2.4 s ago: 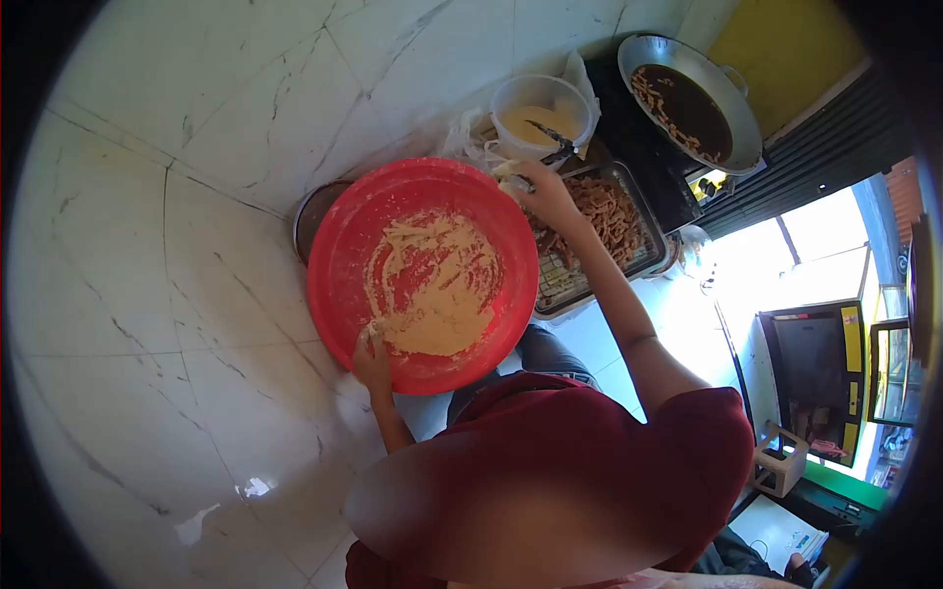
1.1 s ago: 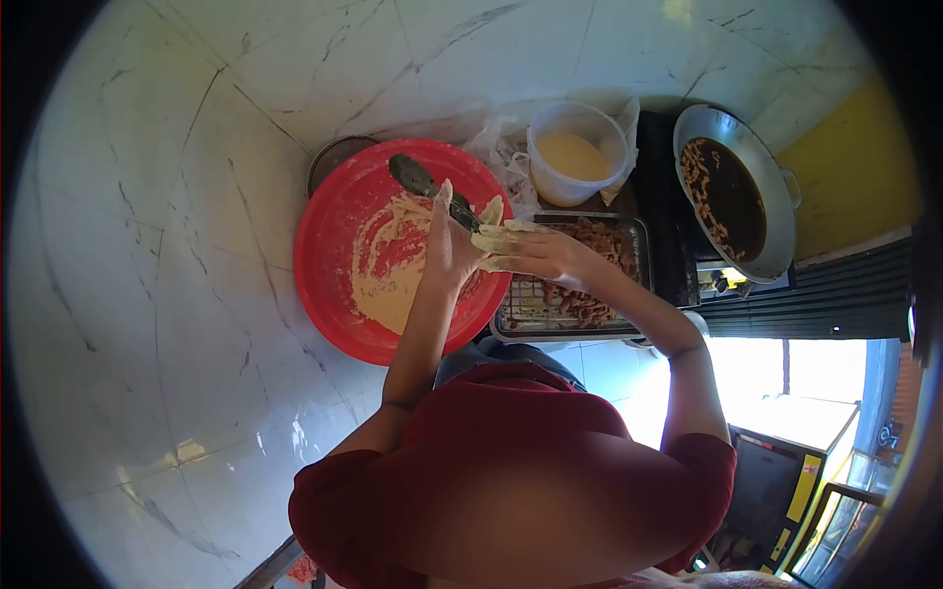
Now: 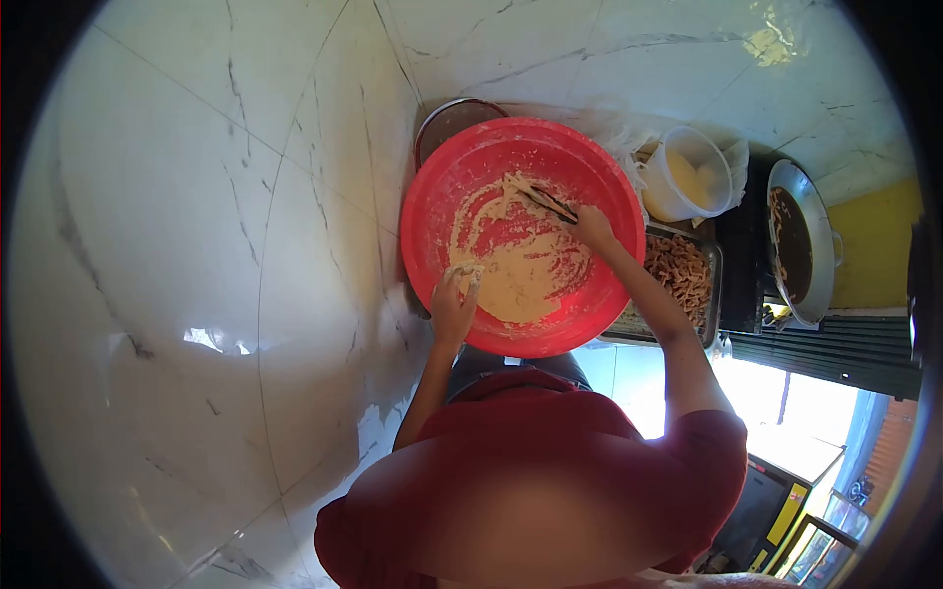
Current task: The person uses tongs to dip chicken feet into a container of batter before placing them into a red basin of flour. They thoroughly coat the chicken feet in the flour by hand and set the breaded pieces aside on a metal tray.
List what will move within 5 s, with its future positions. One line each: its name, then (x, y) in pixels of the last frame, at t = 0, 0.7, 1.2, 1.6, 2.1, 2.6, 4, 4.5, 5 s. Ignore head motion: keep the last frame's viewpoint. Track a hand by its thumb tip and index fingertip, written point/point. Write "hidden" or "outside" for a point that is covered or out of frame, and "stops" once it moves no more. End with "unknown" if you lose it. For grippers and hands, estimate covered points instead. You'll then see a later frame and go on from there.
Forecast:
black tongs: (553, 205) (641, 205) (703, 181) (696, 180) (731, 179) (732, 180) (705, 191) (697, 188) (661, 204)
coated chicken foot: (517, 186) (592, 159) (676, 155) (667, 156) (695, 134) (697, 135) (679, 147) (677, 149) (604, 160)
left hand: (473, 279)/(468, 269) (509, 251)/(507, 242) (650, 202)/(647, 186) (649, 209)/(647, 187) (646, 209)/(643, 190) (646, 210)/(643, 190) (647, 210)/(647, 191) (650, 208)/(649, 190) (486, 256)/(481, 243)
right hand: (564, 225)/(570, 206) (652, 236)/(660, 220) (711, 200)/(717, 195) (701, 196)/(708, 192) (735, 204)/(744, 200) (736, 204)/(743, 200) (706, 215)/(714, 210) (701, 212)/(704, 214) (678, 219)/(664, 218)

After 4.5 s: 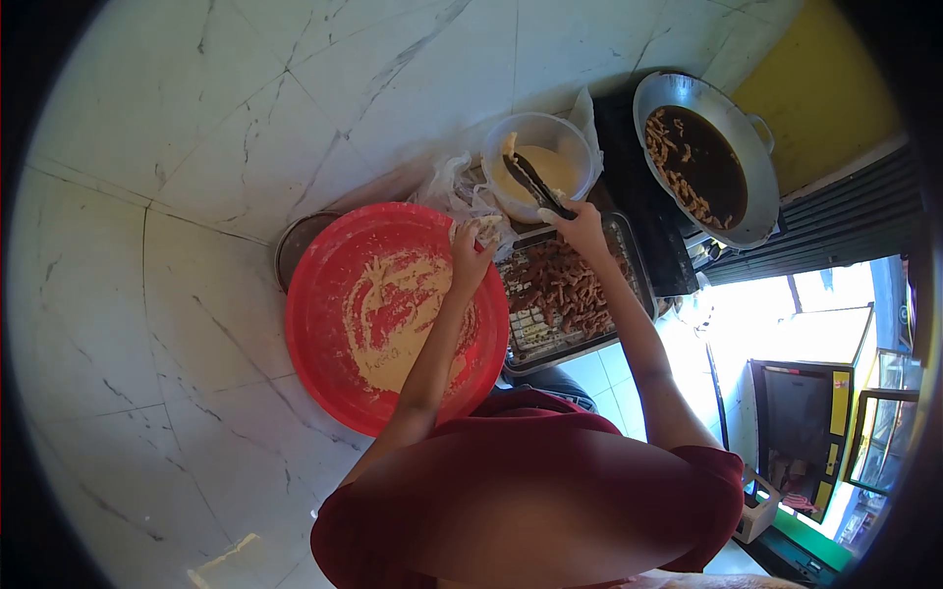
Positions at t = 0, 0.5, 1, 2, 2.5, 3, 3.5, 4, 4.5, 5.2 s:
black tongs: (536, 186) (472, 252) (406, 335) (375, 305) (375, 274) (420, 305) (537, 163) (542, 162) (538, 163) (549, 172)
coated chicken foot: (510, 146) (422, 219) (407, 362) stops
coated chicken foot: hidden hidden (350, 299) (350, 299) (335, 253) (370, 287) (506, 143) (507, 142) (508, 147) (520, 130)
left hand: (491, 239)/(482, 221) (350, 373)/(343, 362) (352, 398)/(342, 391) (365, 397)/(348, 389) (366, 394)/(348, 388) (375, 352)/(365, 342) (462, 241)/(451, 224) (499, 216)/(465, 195) (498, 216)/(468, 193) (501, 215)/(473, 187)
right hand: (549, 212)/(559, 207) (493, 260)/(485, 261) (423, 348)/(438, 331) (386, 322)/(401, 312) (390, 301)/(400, 286) (443, 330)/(446, 308) (551, 183)/(566, 175) (557, 184)/(572, 171) (552, 184)/(563, 171) (557, 203)/(571, 189)

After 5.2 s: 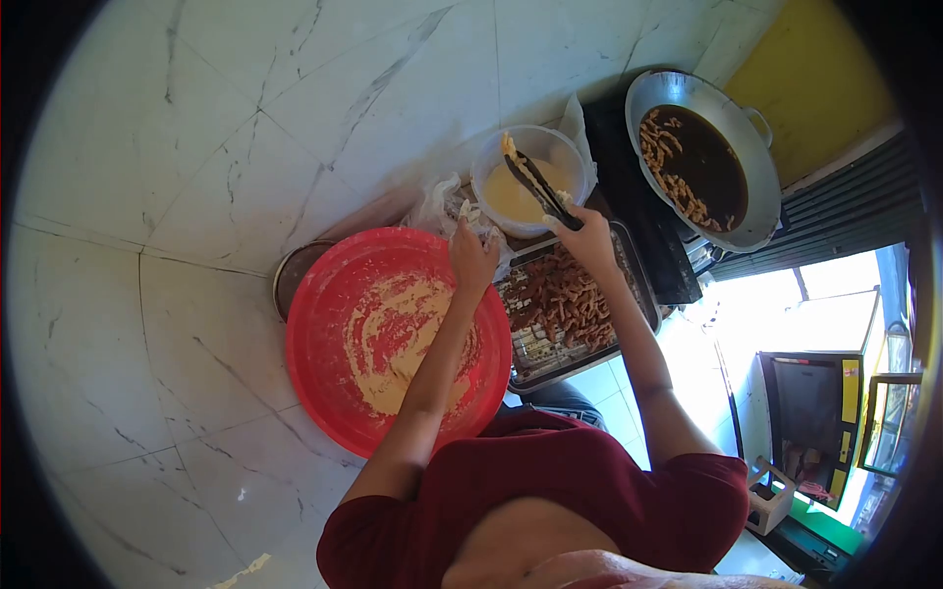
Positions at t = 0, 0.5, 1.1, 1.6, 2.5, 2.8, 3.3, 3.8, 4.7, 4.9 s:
black tongs: (541, 190) (534, 208) (533, 210) (494, 256) (416, 346) (417, 336) (432, 326) (520, 183) (526, 171) (474, 214)
coated chicken foot: (508, 147) (501, 166) (503, 167) (440, 227) (433, 375) stops
small coated chicken piece: hidden hidden hidden hidden hidden hidden (394, 339) (499, 186) (475, 164) (402, 219)
left hand: (494, 236)/(464, 210) (493, 238)/(463, 213) (489, 240)/(461, 216) (367, 372)/(356, 359) (372, 425)/(355, 419) (374, 423)/(355, 418) (376, 408)/(364, 399) (490, 301)/(475, 282) (463, 308)/(453, 294) (382, 364)/(370, 353)
right hand: (550, 222)/(565, 206) (543, 240)/(562, 225) (541, 239)/(554, 228) (520, 260)/(514, 266) (439, 342)/(432, 333) (440, 330)/(433, 322) (462, 336)/(458, 314) (546, 188)/(544, 172) (551, 188)/(555, 165) (510, 229)/(506, 199)

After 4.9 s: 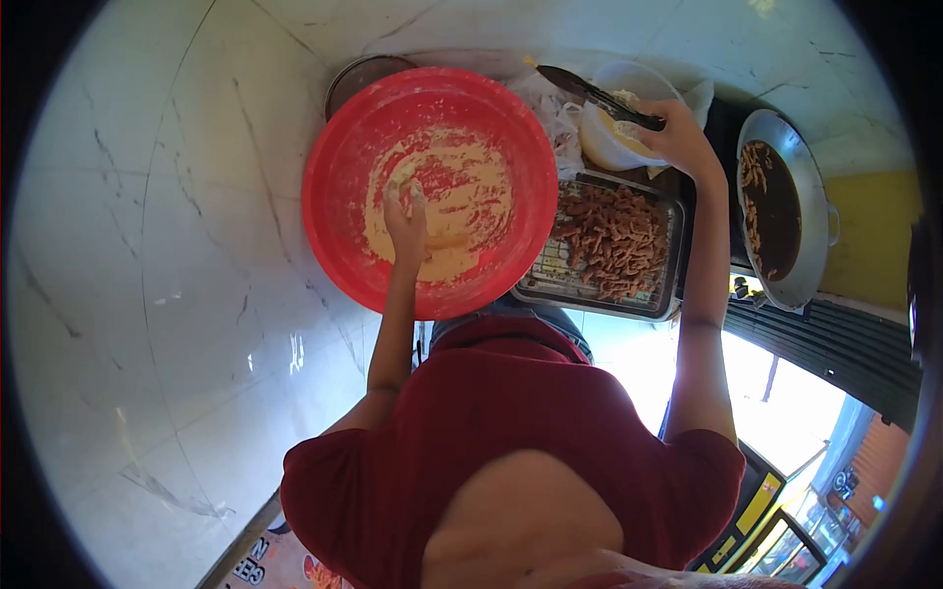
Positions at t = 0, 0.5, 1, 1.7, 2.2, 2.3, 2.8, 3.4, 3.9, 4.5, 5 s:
black tongs: (600, 97) (465, 206) (467, 196) (507, 178) (500, 185) (501, 188) (508, 181) (493, 199) (506, 191) (485, 217) (482, 206)
left hand: (417, 190)/(410, 175) (337, 251)/(331, 237) (432, 254)/(436, 247) (440, 216)/(439, 212) (443, 253)/(442, 248) (444, 255)/(442, 249) (458, 240)/(449, 250) (441, 231)/(448, 220) (456, 227)/(455, 218) (412, 240)/(410, 226) (401, 274)/(388, 258)
right hand: (627, 128)/(633, 105) (495, 216)/(488, 192) (493, 219)/(496, 190) (528, 212)/(532, 176) (523, 217)/(526, 181) (522, 219)/(524, 182) (529, 216)/(532, 179) (518, 228)/(526, 195) (527, 222)/(535, 188) (509, 228)/(508, 212) (513, 220)/(514, 203)

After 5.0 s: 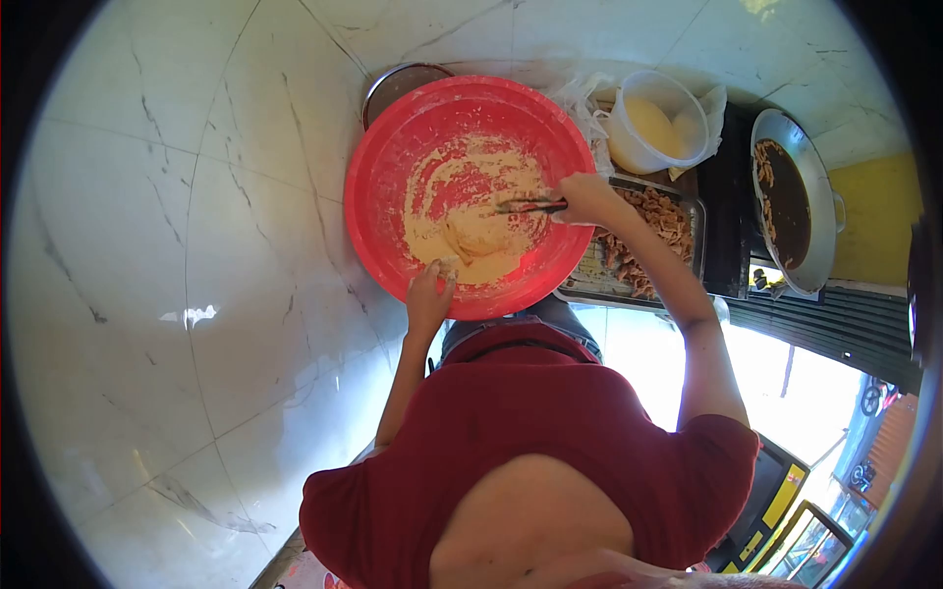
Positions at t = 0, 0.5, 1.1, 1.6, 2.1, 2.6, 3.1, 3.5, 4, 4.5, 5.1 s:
black tongs: (532, 206) (627, 143) (646, 127) (642, 139) (659, 140) (659, 146) (627, 145) (518, 206) (653, 130) (640, 139) (626, 148)
small coated chicken piece: (498, 208) (587, 121) (635, 119) (637, 116) (640, 112) (639, 120) (581, 115) hidden hidden hidden hidden
left hand: (452, 274)/(437, 259) (527, 209)/(526, 192) (619, 195)/(614, 153) (618, 194)/(612, 160) (620, 196)/(614, 161) (617, 196)/(610, 161) (525, 196)/(513, 176) (422, 228)/(410, 215) (540, 242)/(533, 216) (588, 259)/(566, 219) (390, 235)/(389, 223)
right hand: (561, 218)/(561, 203) (667, 168)/(666, 143) (672, 140)/(672, 127) (666, 146)/(666, 135) (686, 162)/(690, 149) (686, 166)/(690, 152) (661, 171)/(665, 142) (547, 221)/(547, 201) (678, 159)/(684, 130) (643, 139)/(645, 114) (470, 235)/(472, 226)

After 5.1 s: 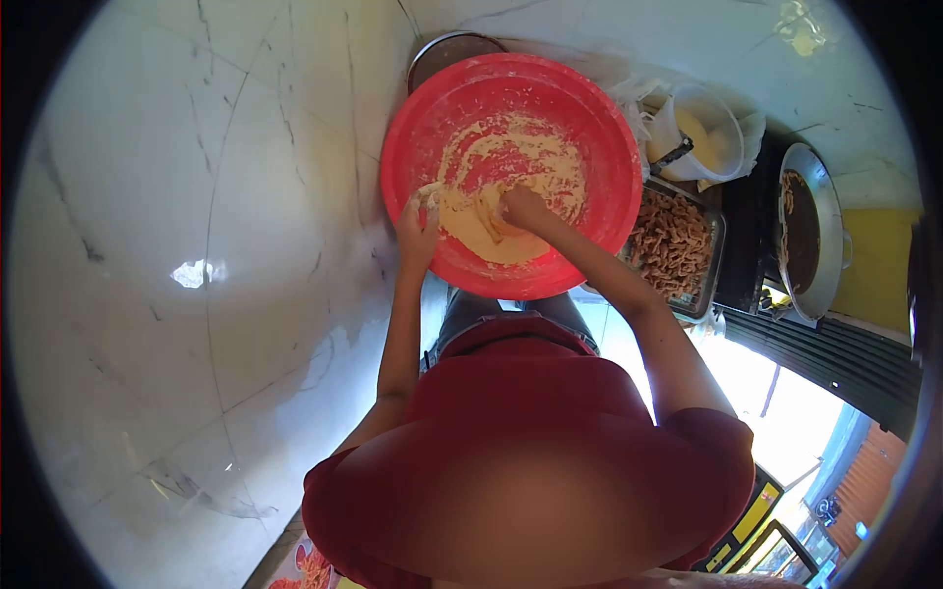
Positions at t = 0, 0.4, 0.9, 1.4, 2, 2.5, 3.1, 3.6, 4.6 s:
left hand: (433, 201)/(433, 188) (435, 206)/(434, 194) (434, 205)/(433, 195) (434, 206)/(433, 195) (436, 206)/(434, 195) (440, 207)/(435, 197) (442, 207)/(434, 197) (480, 228)/(467, 222) (467, 254)/(471, 230)
right hand: (504, 214)/(506, 205) (482, 226)/(491, 212) (479, 220)/(484, 214) (486, 212)/(492, 206) (519, 216)/(519, 209) (517, 243)/(519, 232) (509, 245)/(512, 240) (514, 229)/(518, 219) (522, 222)/(520, 210)

